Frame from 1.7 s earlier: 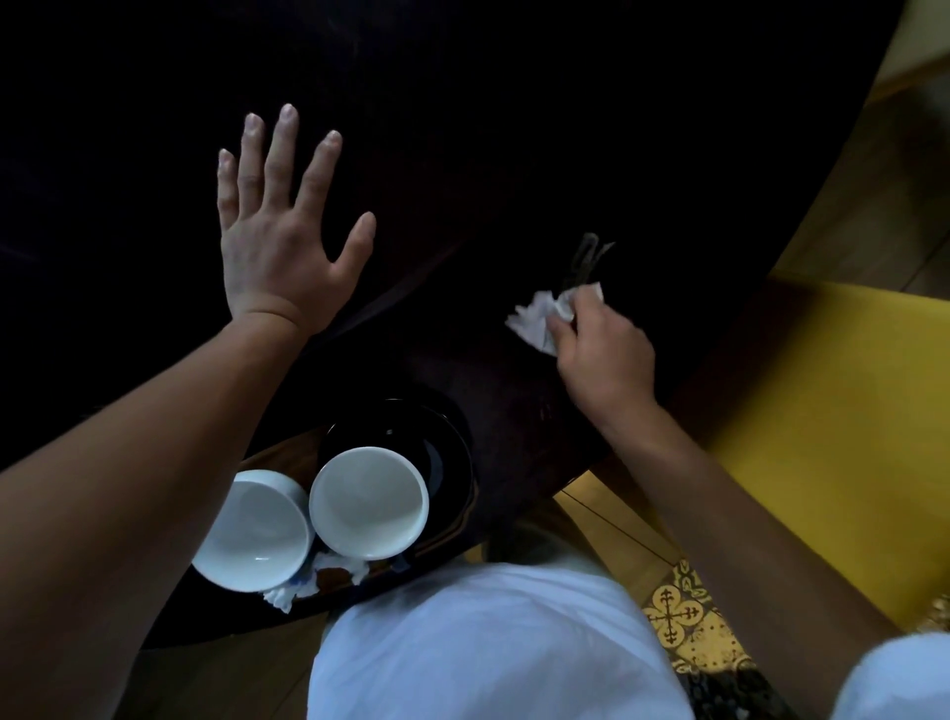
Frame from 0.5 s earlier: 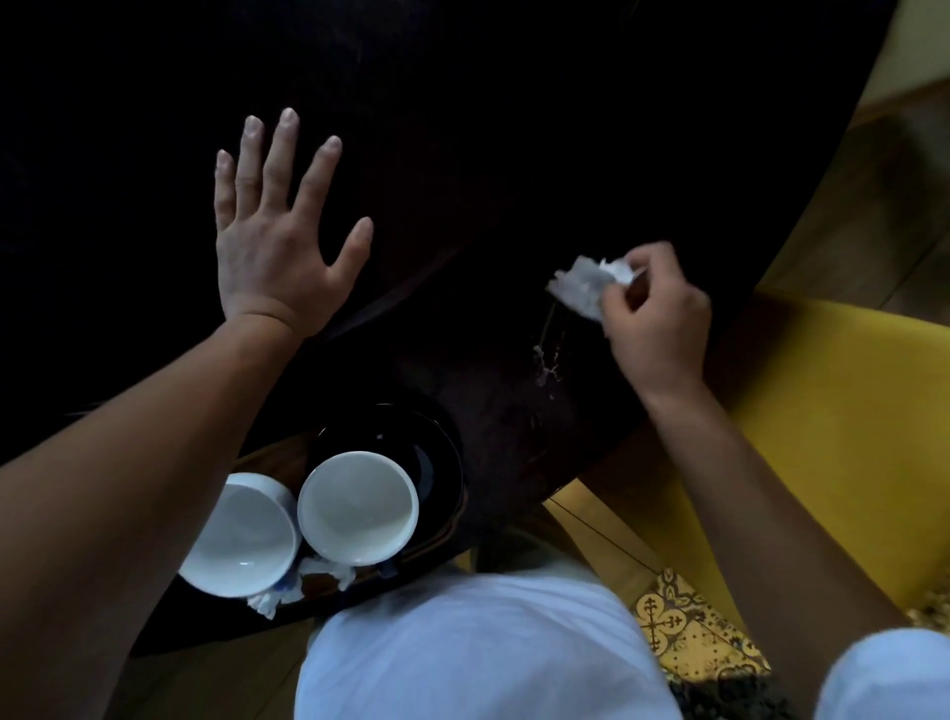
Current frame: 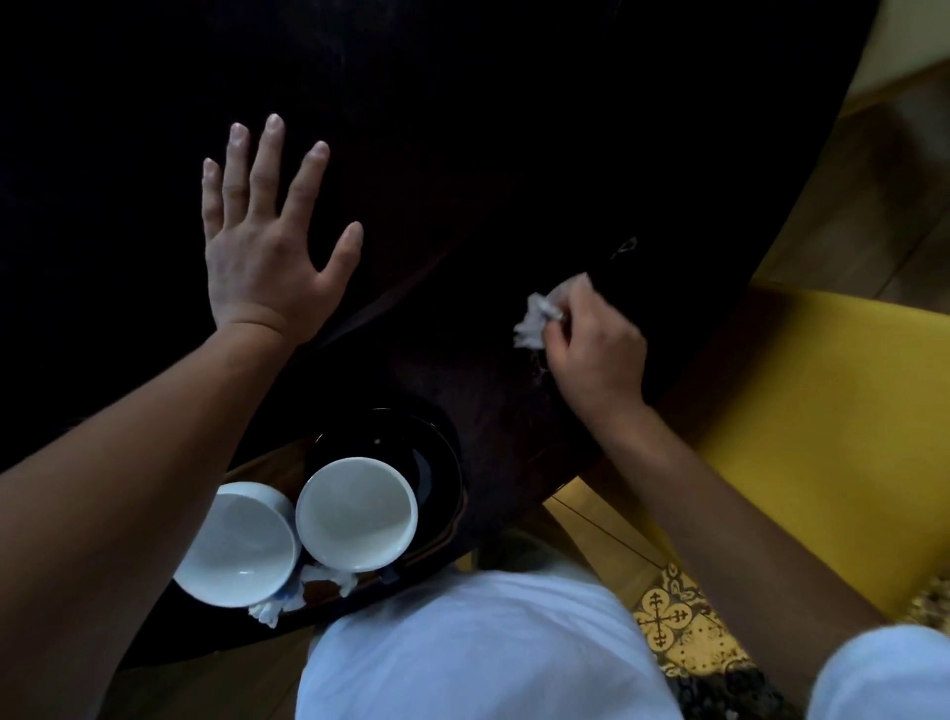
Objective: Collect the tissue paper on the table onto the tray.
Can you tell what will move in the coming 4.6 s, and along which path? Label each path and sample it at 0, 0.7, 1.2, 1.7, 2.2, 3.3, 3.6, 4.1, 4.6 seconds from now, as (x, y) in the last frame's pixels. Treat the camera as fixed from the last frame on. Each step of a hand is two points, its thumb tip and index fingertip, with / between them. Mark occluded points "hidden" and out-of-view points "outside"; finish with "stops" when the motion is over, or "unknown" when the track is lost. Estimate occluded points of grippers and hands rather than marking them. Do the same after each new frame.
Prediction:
crumpled white tissue: (539, 319) (622, 242) (557, 305) (573, 269) (619, 254) (537, 372) (549, 333) (523, 368) (570, 346)
right hand: (556, 319)/(562, 310) (648, 239)/(649, 237) (573, 303)/(582, 299) (591, 263)/(597, 259) (649, 243)/(652, 241) (553, 361)/(557, 361) (569, 316)/(570, 316) (527, 357)/(534, 366) (567, 362)/(570, 364)

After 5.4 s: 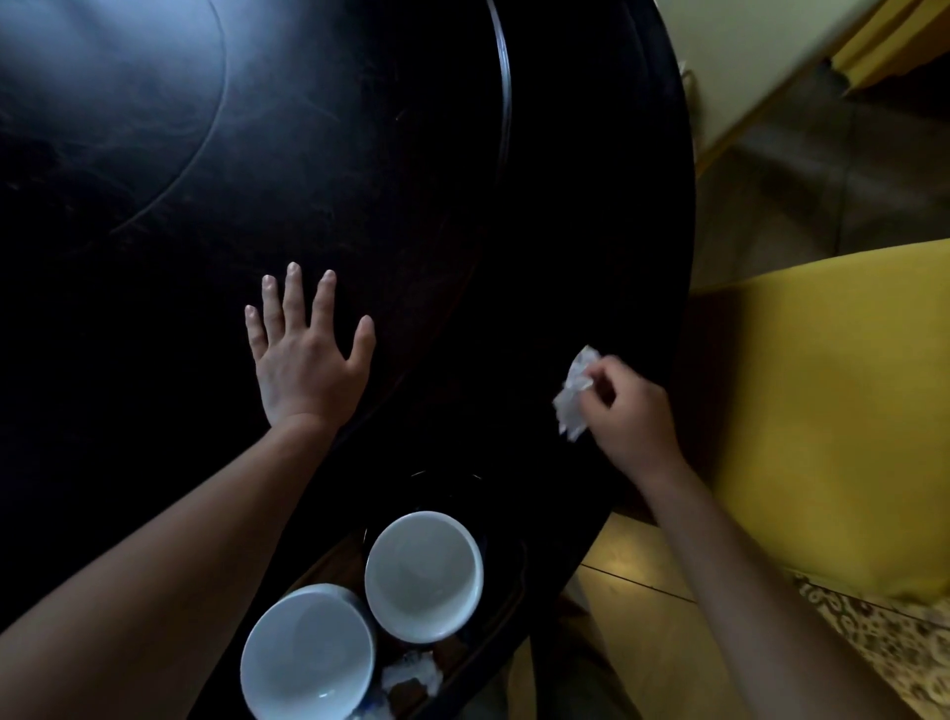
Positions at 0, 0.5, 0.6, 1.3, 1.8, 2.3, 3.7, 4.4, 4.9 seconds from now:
crumpled white tissue: (574, 395) (522, 444) (527, 470) (588, 445) (635, 526) (605, 495) (475, 642) outside (413, 675)
left hand: (363, 319)/(320, 273) (361, 319)/(319, 274) (362, 320)/(320, 274) (361, 319)/(319, 273) (363, 318)/(319, 274) (362, 328)/(314, 279) (237, 717)/(179, 681) (236, 710)/(172, 679) (234, 714)/(171, 680)
right hand: (583, 385)/(581, 386) (536, 457)/(533, 461) (541, 478)/(538, 485) (593, 444)/(589, 451) (650, 530)/(645, 538) (617, 502)/(614, 510) (487, 667)/(486, 655) outside (425, 693)/(423, 673)

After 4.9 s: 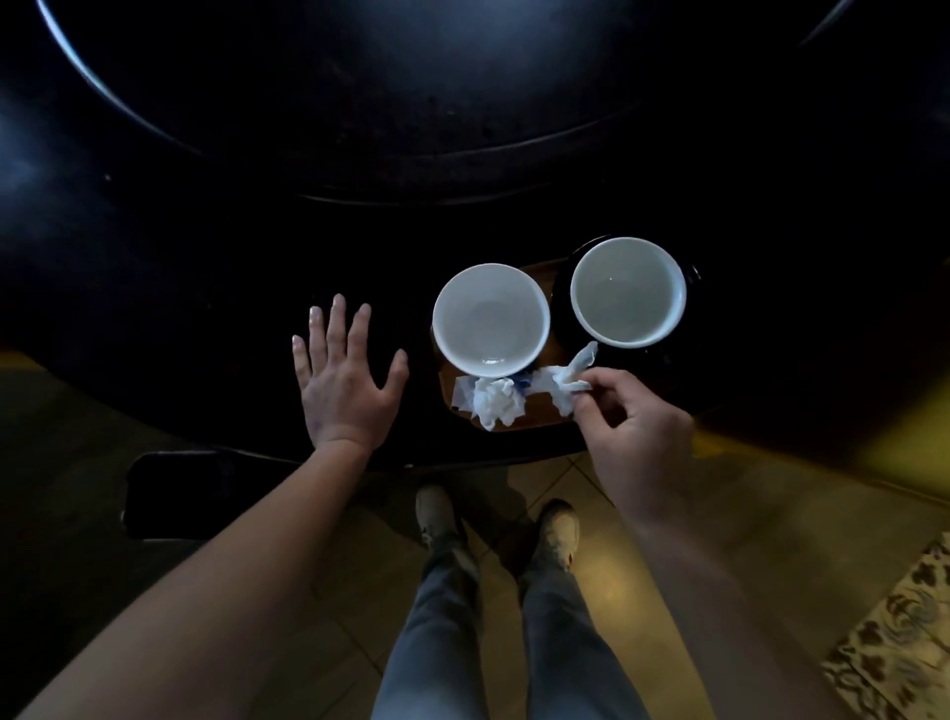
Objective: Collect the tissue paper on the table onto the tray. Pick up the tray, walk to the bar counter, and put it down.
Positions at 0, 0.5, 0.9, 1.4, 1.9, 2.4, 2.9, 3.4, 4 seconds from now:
crumpled white tissue: (572, 374) (560, 363) (560, 363) (560, 363) (560, 363) (555, 354) (545, 355) (557, 346) (584, 311)
wooden tray with bowl, cup and saucer: (564, 344) (564, 344) (564, 344) (564, 344) (561, 346) (552, 342) (545, 340) (560, 328) (594, 292)
left hand: (395, 353)/(358, 308) (393, 350)/(359, 308) (371, 353)/(354, 322) (431, 371)/(411, 323) (443, 381)/(439, 310) (442, 383)/(436, 316) (431, 377)/(433, 307) (449, 360)/(444, 287) (420, 319)/(410, 229)
right hand: (578, 389)/(582, 375) (593, 395)/(598, 365) (668, 407)/(718, 339) (654, 388)/(702, 295) (678, 392)/(681, 282) (665, 383)/(668, 268) (651, 382)/(661, 272) (664, 380)/(680, 279) (775, 355)/(784, 248)

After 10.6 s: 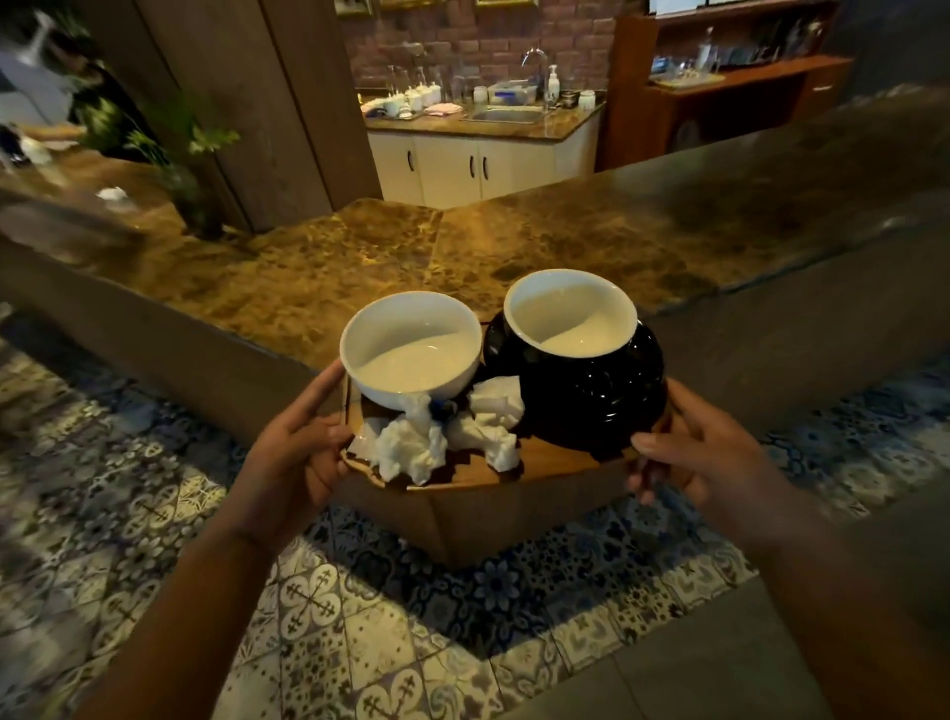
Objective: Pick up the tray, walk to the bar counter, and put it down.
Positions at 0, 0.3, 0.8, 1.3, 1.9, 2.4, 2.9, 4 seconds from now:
crumpled white tissue: (496, 402) (460, 334) (462, 254) (443, 235) (467, 242) (470, 252) stops
wooden tray with bowl, cup and saucer: (497, 402) (462, 333) (463, 253) (442, 234) (469, 239) (472, 250) stops
left hand: (354, 436)/(353, 365) (346, 360)/(354, 312) (385, 288)/(380, 248) (377, 252)/(384, 217) (412, 259)/(415, 234) (426, 258)/(418, 246) (416, 275)/(421, 252) (414, 272)/(401, 256)
right hand: (633, 439)/(619, 374) (570, 361)/(561, 317) (541, 261)/(533, 231) (498, 252)/(501, 228) (519, 247)/(524, 233) (522, 260)/(523, 245) (520, 262)/(524, 248) (520, 260)/(535, 251)

